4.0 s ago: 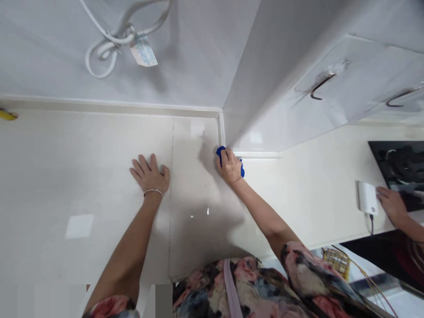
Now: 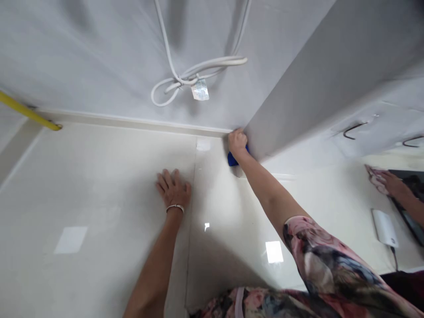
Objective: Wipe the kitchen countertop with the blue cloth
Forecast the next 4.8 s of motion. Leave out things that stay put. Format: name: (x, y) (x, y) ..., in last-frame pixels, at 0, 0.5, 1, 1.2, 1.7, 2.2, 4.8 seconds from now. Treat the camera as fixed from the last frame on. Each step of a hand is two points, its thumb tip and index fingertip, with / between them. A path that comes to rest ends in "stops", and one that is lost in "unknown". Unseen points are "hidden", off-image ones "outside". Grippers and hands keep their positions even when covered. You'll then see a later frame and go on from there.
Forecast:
blue cloth: (234, 157) (238, 184) (251, 185) (246, 183) (240, 183) (283, 186) (299, 184)
right hand: (233, 137)/(234, 137) (239, 165)/(237, 164) (253, 178)/(254, 172) (249, 175)/(253, 172) (240, 176)/(239, 172) (288, 177)/(288, 173) (294, 181)/(290, 178)

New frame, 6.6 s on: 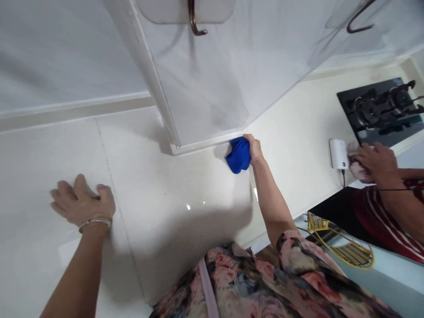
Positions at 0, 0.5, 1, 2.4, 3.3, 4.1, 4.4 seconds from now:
blue cloth: (238, 155) (238, 155) (236, 147) (224, 153) (193, 159) (191, 192) (192, 193)
right hand: (244, 134)/(243, 143) (242, 133)/(245, 143) (249, 133)/(252, 129) (224, 143)/(224, 136) (185, 157)/(185, 148) (200, 174)/(195, 168) (223, 191)/(212, 178)

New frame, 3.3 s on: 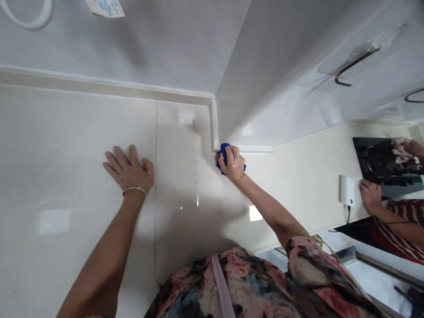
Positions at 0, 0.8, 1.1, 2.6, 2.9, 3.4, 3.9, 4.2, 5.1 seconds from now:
blue cloth: (225, 157) (219, 185) (220, 186) (223, 161) (219, 160) (222, 162) (246, 163) (232, 164) (240, 218)
left hand: (146, 162)/(132, 146) (145, 161)/(130, 146) (146, 160)/(130, 146) (147, 162)/(131, 147) (145, 161)/(131, 147) (145, 160)/(130, 146) (146, 161)/(130, 146) (145, 160)/(130, 146) (153, 174)/(146, 163)
right hand: (219, 154)/(220, 146) (235, 171)/(228, 166) (248, 192)/(242, 177) (206, 152)/(203, 147) (204, 150)/(202, 145) (226, 152)/(223, 147) (238, 151)/(237, 147) (212, 159)/(209, 154) (257, 216)/(254, 199)

